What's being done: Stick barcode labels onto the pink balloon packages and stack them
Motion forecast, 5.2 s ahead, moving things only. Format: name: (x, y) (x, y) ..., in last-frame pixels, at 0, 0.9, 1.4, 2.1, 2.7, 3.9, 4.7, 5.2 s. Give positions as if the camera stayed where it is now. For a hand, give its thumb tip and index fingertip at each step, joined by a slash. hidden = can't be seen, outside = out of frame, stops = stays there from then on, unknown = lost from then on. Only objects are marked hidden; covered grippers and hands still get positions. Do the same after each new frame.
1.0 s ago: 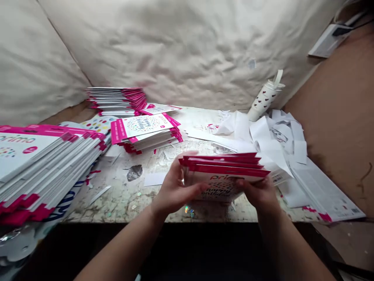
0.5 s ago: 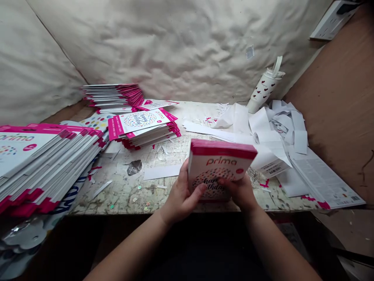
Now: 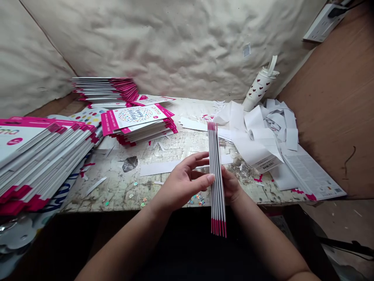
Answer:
bundle of pink balloon packages: (217, 180) (217, 183) (216, 181) (193, 167) (152, 180) (208, 184) (223, 169) (202, 169)
few pink balloon packages: hidden hidden hidden (216, 167) (199, 130) (151, 98) stops
left hand: (216, 178)/(212, 156) (214, 186)/(214, 159) (213, 191)/(219, 163) (209, 173)/(199, 155) (133, 169)/(123, 160) (202, 178)/(208, 160) (209, 173)/(206, 162) (165, 174)/(166, 161)
right hand: (221, 168)/(207, 168) (222, 170)/(210, 166) (222, 172)/(211, 164) (219, 160)/(220, 151) (199, 123)/(195, 120) (212, 168)/(205, 164) (225, 179)/(224, 170) (208, 159)/(208, 154)

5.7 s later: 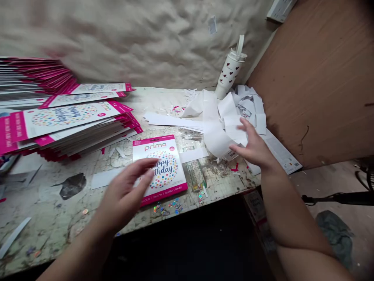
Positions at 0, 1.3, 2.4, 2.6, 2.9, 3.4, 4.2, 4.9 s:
white paper band: (188, 156) (188, 156) (133, 163) (155, 164) (154, 163) (155, 164) (156, 168) (147, 170)
barcode label: hidden (240, 137) (169, 125) (159, 142) (154, 152) (157, 155) (164, 150) (161, 164)
long label backing strip: (222, 134) (230, 121) (232, 148) stops
left hand: (157, 176)/(159, 163) (222, 107)/(220, 119) (138, 164)/(135, 164) (154, 164)/(147, 166) (158, 165)/(153, 166) (159, 165)/(158, 166) (156, 174)/(160, 164) (170, 189)/(165, 172)
right hand: (230, 146)/(237, 123) (250, 165)/(268, 139) (176, 156)/(173, 130) (161, 172)/(159, 142) (164, 183)/(154, 153) (170, 184)/(158, 157) (175, 180)/(165, 150) (164, 161)/(171, 161)

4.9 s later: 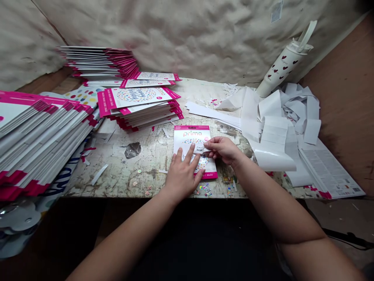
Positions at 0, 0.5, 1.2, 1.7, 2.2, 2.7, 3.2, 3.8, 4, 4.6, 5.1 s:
bundle of pink balloon packages: (194, 152) (194, 152) (194, 152) (195, 150) (60, 144) outside stops
white paper band: (188, 148) (188, 148) (188, 148) (194, 145) (32, 121) outside stops
barcode label: (199, 147) (198, 146) (196, 147) (201, 145) (62, 121) outside stops
white paper band: hidden hidden hidden hidden hidden hidden (208, 113) (210, 113) (212, 114) (199, 145) (185, 156)
left hand: (203, 171)/(200, 155) (203, 170)/(200, 154) (204, 173)/(203, 158) (181, 159)/(172, 143) (104, 164)/(137, 159) (126, 156)/(139, 153) (57, 115)/(58, 97) (44, 124)/(60, 118) (49, 128)/(64, 122) (53, 126)/(53, 114) (74, 128)/(80, 118)
right hand: (202, 144)/(208, 146) (200, 142)/(206, 143) (204, 149)/(203, 143) (208, 160)/(211, 145) (72, 139)/(92, 140) (146, 114)/(148, 111) (208, 118)/(206, 116) (210, 117)/(209, 115) (210, 116)/(209, 115) (184, 149)/(183, 153) (154, 124)/(133, 94)

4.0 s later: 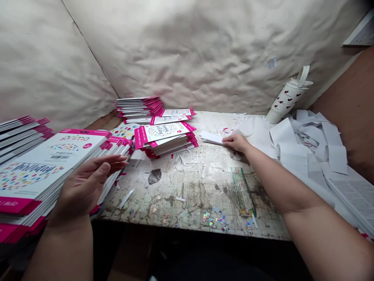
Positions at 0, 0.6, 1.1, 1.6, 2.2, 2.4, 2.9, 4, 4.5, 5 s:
white paper band: (225, 141) (217, 172) (215, 181) stops
small stack of pink balloon packages: (164, 131) (164, 131) (164, 131) (157, 130) (156, 130) (156, 131) (157, 131) (115, 143) (121, 125) (156, 119)
bundle of pink balloon packages: hidden hidden hidden hidden hidden hidden hidden (160, 134) (163, 131) (210, 203)
left hand: (112, 162)/(120, 157) (113, 159)/(113, 151) (124, 160)/(127, 152) (118, 146)/(128, 142) (113, 143)/(127, 138) (111, 143)/(126, 138) (118, 146)/(128, 140) (111, 136)/(142, 138) (141, 126)/(150, 144) unknown
right hand: (224, 143)/(223, 141) (200, 176)/(200, 180) (176, 152)/(162, 130) (159, 138)/(160, 137) (157, 142)/(156, 136) (157, 140)/(155, 136) (159, 139)/(152, 135) (160, 128)/(156, 126) (191, 125)/(180, 124) (235, 217)/(219, 207)

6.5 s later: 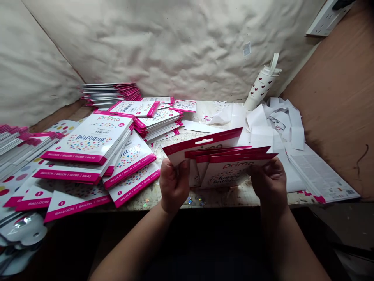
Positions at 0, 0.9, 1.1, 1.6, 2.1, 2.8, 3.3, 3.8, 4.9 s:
long label backing strip: (263, 137) (263, 137) (263, 137) (263, 137) (273, 139) (287, 129) (273, 126) (275, 153) (275, 153)
white paper band: (197, 166) (197, 166) (197, 166) (197, 166) (197, 166) (197, 166) (197, 166) (197, 166) (181, 163)
bundle of pink balloon packages: (221, 162) (259, 173) (253, 161) (203, 163) (206, 164) stops
barcode label: hidden hidden hidden hidden (271, 151) (277, 140) (291, 143) hidden (236, 123)
left hand: (185, 166)/(184, 163) (208, 188)/(211, 174) (190, 179)/(186, 164) (174, 175)/(175, 164) (246, 164)/(241, 159) (272, 129)/(274, 130) (268, 121)/(266, 125) (178, 155)/(176, 154) (185, 161)/(177, 163)
right hand: (249, 166)/(257, 159) (256, 183)/(256, 176) (257, 164)/(255, 155) (208, 158)/(213, 146) (276, 152)/(273, 151) (288, 143)/(288, 137) (291, 141)/(300, 127) unknown

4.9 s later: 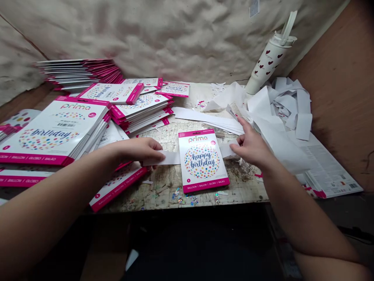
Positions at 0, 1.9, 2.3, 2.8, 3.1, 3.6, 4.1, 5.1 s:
white paper band: (171, 158) (202, 154) (198, 156) (191, 156) (191, 156) (191, 156) (191, 156) (166, 146)
bundle of pink balloon packages: (202, 160) (202, 160) (202, 160) (202, 160) (202, 160) (202, 160) (202, 160) (168, 157)
barcode label: (234, 112) (225, 122) (203, 134) (205, 151) (201, 154) (202, 153) (202, 153) (177, 143)
left hand: (171, 159)/(162, 162) (199, 150)/(201, 158) (198, 168)/(199, 158) (210, 185)/(200, 162) (210, 185)/(199, 163) (209, 187)/(203, 165) (193, 170)/(177, 156) outside
right hand: (231, 145)/(235, 117) (218, 163)/(223, 132) (213, 171)/(209, 142) (210, 148)/(215, 149) (206, 152)/(211, 151) (207, 154)/(206, 143) (211, 162)/(215, 151) (176, 156)/(174, 146)

